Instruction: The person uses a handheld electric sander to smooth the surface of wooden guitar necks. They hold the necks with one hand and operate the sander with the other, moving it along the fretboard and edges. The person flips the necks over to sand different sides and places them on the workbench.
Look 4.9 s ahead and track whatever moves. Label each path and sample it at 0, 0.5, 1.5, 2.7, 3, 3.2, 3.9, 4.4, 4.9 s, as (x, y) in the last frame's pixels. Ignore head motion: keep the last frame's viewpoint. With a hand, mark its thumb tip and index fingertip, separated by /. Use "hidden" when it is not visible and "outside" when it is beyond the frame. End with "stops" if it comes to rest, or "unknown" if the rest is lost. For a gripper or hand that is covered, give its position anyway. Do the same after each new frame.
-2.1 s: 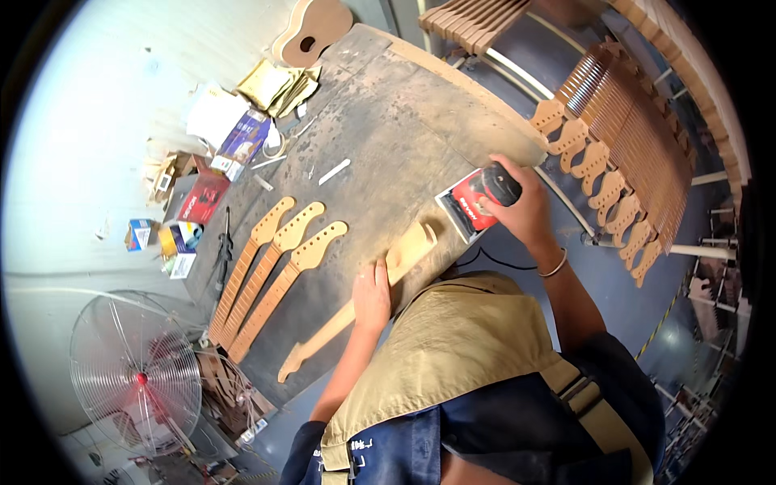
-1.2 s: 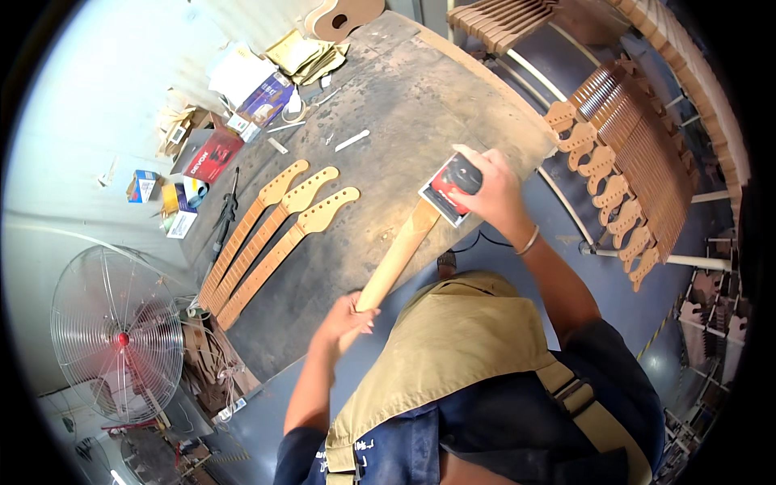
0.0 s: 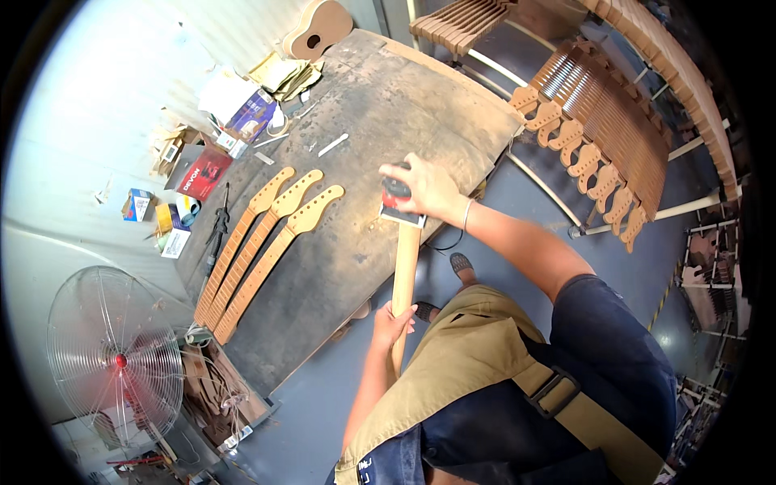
red and black electric sander: (401, 196) (394, 189) (399, 170) (468, 158) (473, 157) (464, 160) (453, 196) stops
wooden guitar neck: (403, 291) (409, 286) (405, 270) (336, 229) stops
small white glue bottle: (278, 119) (278, 119) (278, 119) (278, 122) (275, 121) (302, 136) (365, 205) stops
left hand: (416, 306)/(408, 307) (424, 308)/(414, 312) (412, 292)/(410, 304) (282, 131)/(272, 134) (281, 130)/(273, 134) (310, 150)/(303, 154) (376, 223)/(370, 221) stops
right hand: (395, 203)/(382, 172) (392, 200)/(371, 172) (388, 170)/(379, 143) (484, 164)/(475, 130) (486, 167)/(479, 132) (479, 173)/(473, 135) (468, 208)/(460, 169) stops

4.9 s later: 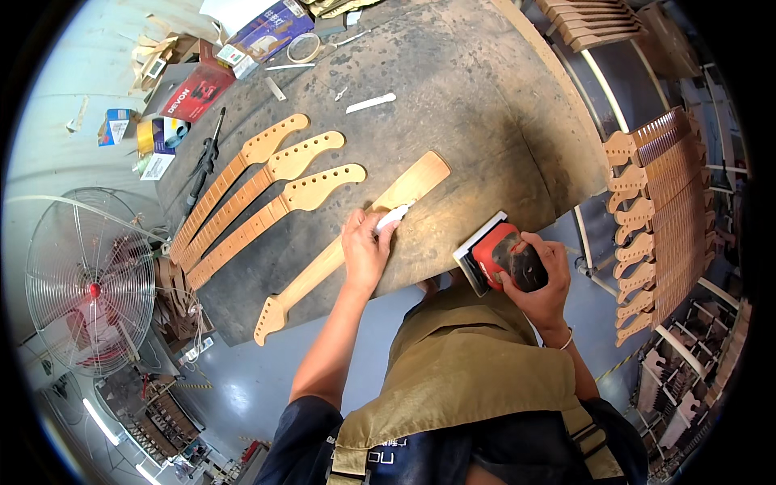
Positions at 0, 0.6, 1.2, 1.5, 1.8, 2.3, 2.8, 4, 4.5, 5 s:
red and black electric sander: (500, 256) (467, 197) (389, 184) (394, 185) (413, 170) (399, 185) (519, 137) (501, 179) (440, 309) (434, 316)
wooden guitar neck: (338, 251) (338, 251) (320, 266) (322, 266) (324, 266) (326, 264) (346, 246) (352, 248) (404, 307) (418, 301)
small white glue bottle: (392, 218) (350, 219) (334, 228) (337, 228) (339, 228) (341, 226) (318, 186) (296, 42) stops
left hand: (397, 224)/(388, 218) (362, 215)/(357, 218) (350, 223)/(347, 223) (351, 223)/(346, 223) (349, 223)/(346, 224) (346, 223)/(341, 224) (324, 193)/(323, 198) (340, 276)/(325, 256) (421, 322)/(422, 322) (432, 307)/(420, 314)
right hand: (506, 274)/(524, 235) (475, 210)/(487, 165) (395, 192)/(382, 149) (391, 197)/(383, 154) (412, 184)/(406, 142) (395, 205)/(380, 166) (525, 142)/(537, 100) (509, 193)/(522, 138) (452, 325)/(444, 300) (443, 330)/(429, 314)

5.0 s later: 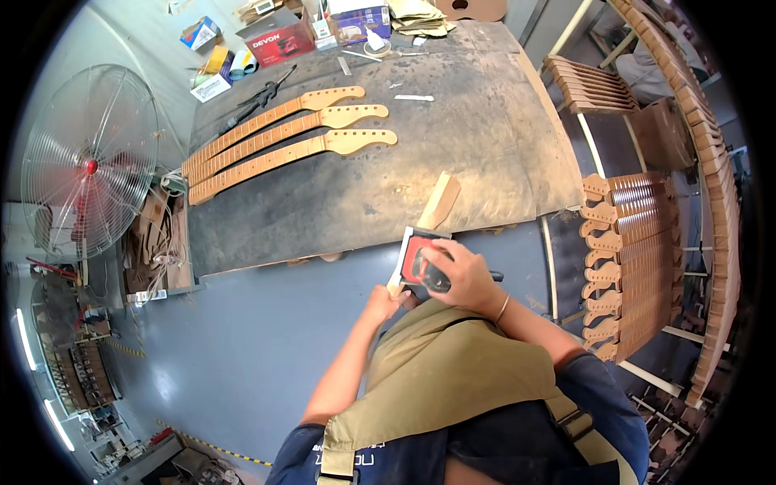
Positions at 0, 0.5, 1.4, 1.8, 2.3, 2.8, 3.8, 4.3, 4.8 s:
red and black electric sander: (426, 262) (428, 251) (429, 254) (429, 259) (426, 257) (432, 245) (415, 252) (418, 239) (423, 229)
right hand: (429, 284)/(424, 252) (433, 270)/(437, 237) (432, 275)/(437, 242) (434, 283)/(432, 248) (427, 278)/(429, 246) (432, 270)/(433, 236) (422, 277)/(414, 246) (425, 262)/(420, 230) (427, 257)/(423, 224)

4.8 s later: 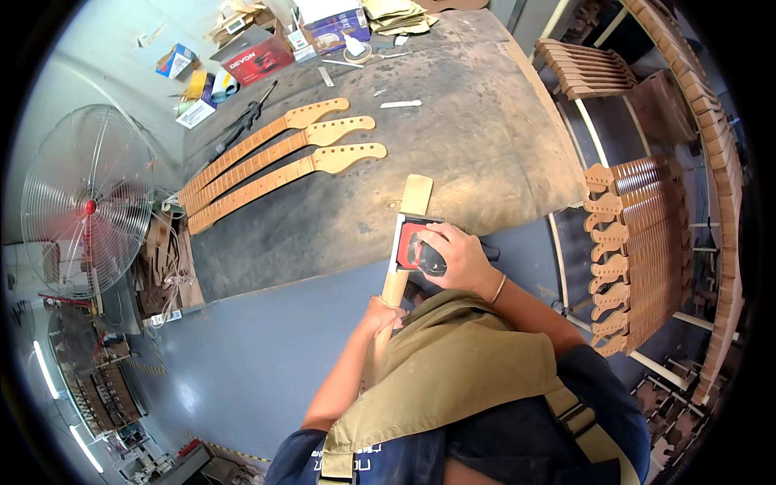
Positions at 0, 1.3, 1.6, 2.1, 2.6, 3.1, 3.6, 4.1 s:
red and black electric sander: (420, 246) (419, 261) (417, 264) (418, 248) (410, 282) (409, 266) (428, 208) (554, 211)
wooden guitar neck: (393, 289) (392, 289) (390, 288) (396, 284) (393, 290) (390, 293) (385, 275) (246, 106)
left hand: (407, 312)/(402, 313) (409, 310)/(404, 312) (408, 315)/(403, 309) (411, 313)/(404, 308) (412, 313)/(405, 306) (410, 312)/(406, 306) (398, 302)/(389, 303) (294, 156)/(338, 158)
right hand: (426, 273)/(419, 242) (430, 275)/(419, 245) (429, 275)/(419, 246) (430, 270)/(424, 237) (424, 291)/(415, 263) (419, 283)/(413, 253) (436, 221)/(432, 185) (557, 219)/(577, 188)

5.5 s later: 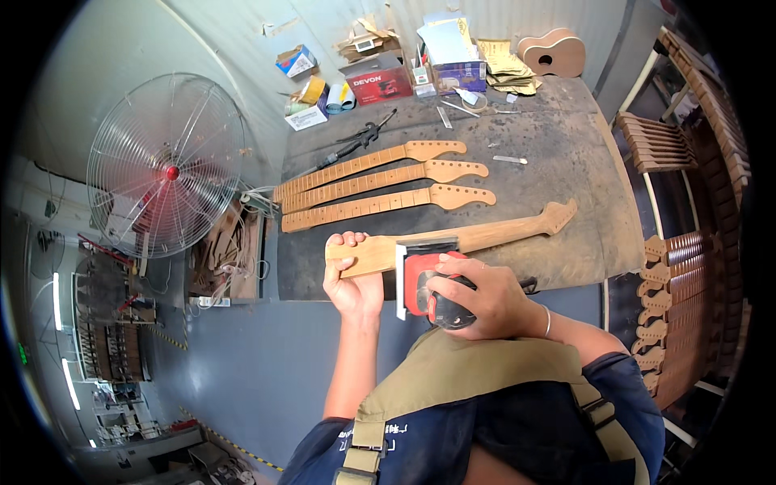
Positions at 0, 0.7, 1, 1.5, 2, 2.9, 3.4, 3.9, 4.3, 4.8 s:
red and black electric sander: (434, 285) (437, 288) (449, 285) (454, 283) (457, 275) (456, 248) (450, 247) (460, 240) (460, 239) (449, 248)
wooden guitar neck: (467, 238) (467, 240) (466, 240) (471, 245) (472, 248) (401, 273) (395, 280) (435, 274) (436, 272) (391, 278)
left hand: (350, 262)/(338, 244) (344, 257)/(335, 245) (348, 266)/(336, 251) (355, 282)/(341, 261) (355, 287)/(341, 264) (365, 300)/(348, 275) (368, 306)/(348, 279) (373, 319)/(353, 292) (369, 317)/(348, 292) (358, 300)/(342, 279)
right hand: (445, 322)/(432, 289) (437, 330)/(427, 295) (457, 323)/(442, 284) (471, 302)/(451, 269) (468, 290)/(448, 253) (472, 262)/(441, 217) (464, 256)/(435, 213) (470, 245)/(432, 208) (465, 247)/(431, 210) (464, 261)/(435, 214)

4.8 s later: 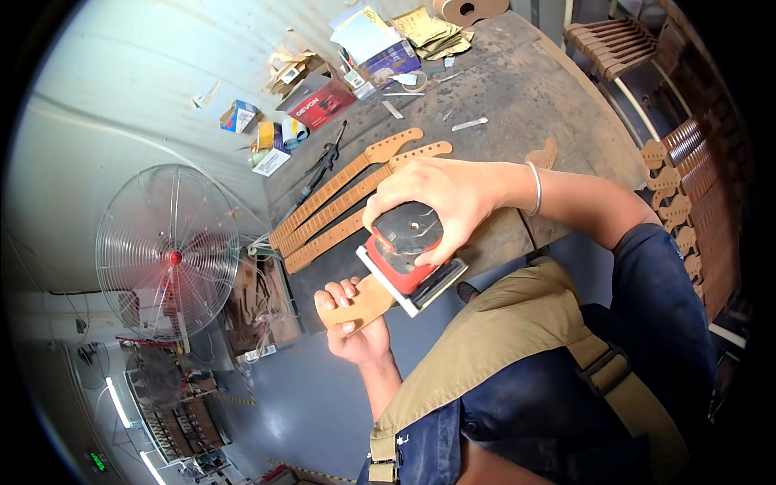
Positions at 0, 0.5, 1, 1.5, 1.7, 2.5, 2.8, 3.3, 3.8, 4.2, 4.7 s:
red and black electric sander: (409, 255) (422, 262) (405, 276) (410, 273) (410, 272) (456, 251) (451, 253) (463, 228) (430, 262) (495, 228) (459, 295)
wooden guitar neck: (376, 295) (391, 266) (442, 220) (443, 216) (443, 214) (433, 222) (406, 249) (424, 270) (384, 304) (445, 270) (468, 280)
left hand: (351, 325)/(332, 310) (338, 307)/(322, 292) (324, 287)/(312, 269) (317, 279)/(307, 260) (314, 274)/(305, 258) (319, 281)/(309, 269) (328, 296)/(313, 280) (363, 337)/(340, 319) (363, 338)/(339, 322) (353, 335)/(380, 295) (440, 340)/(451, 328)
right hand: (428, 261)/(383, 228) (448, 280)/(406, 248) (426, 303)/(400, 275) (419, 310)/(397, 285) (422, 318)/(396, 286) (460, 301)/(435, 266) (471, 263)/(437, 229) (475, 233)/(426, 212) (453, 264)/(409, 234) (500, 227)/(508, 188) (460, 308)/(467, 271)

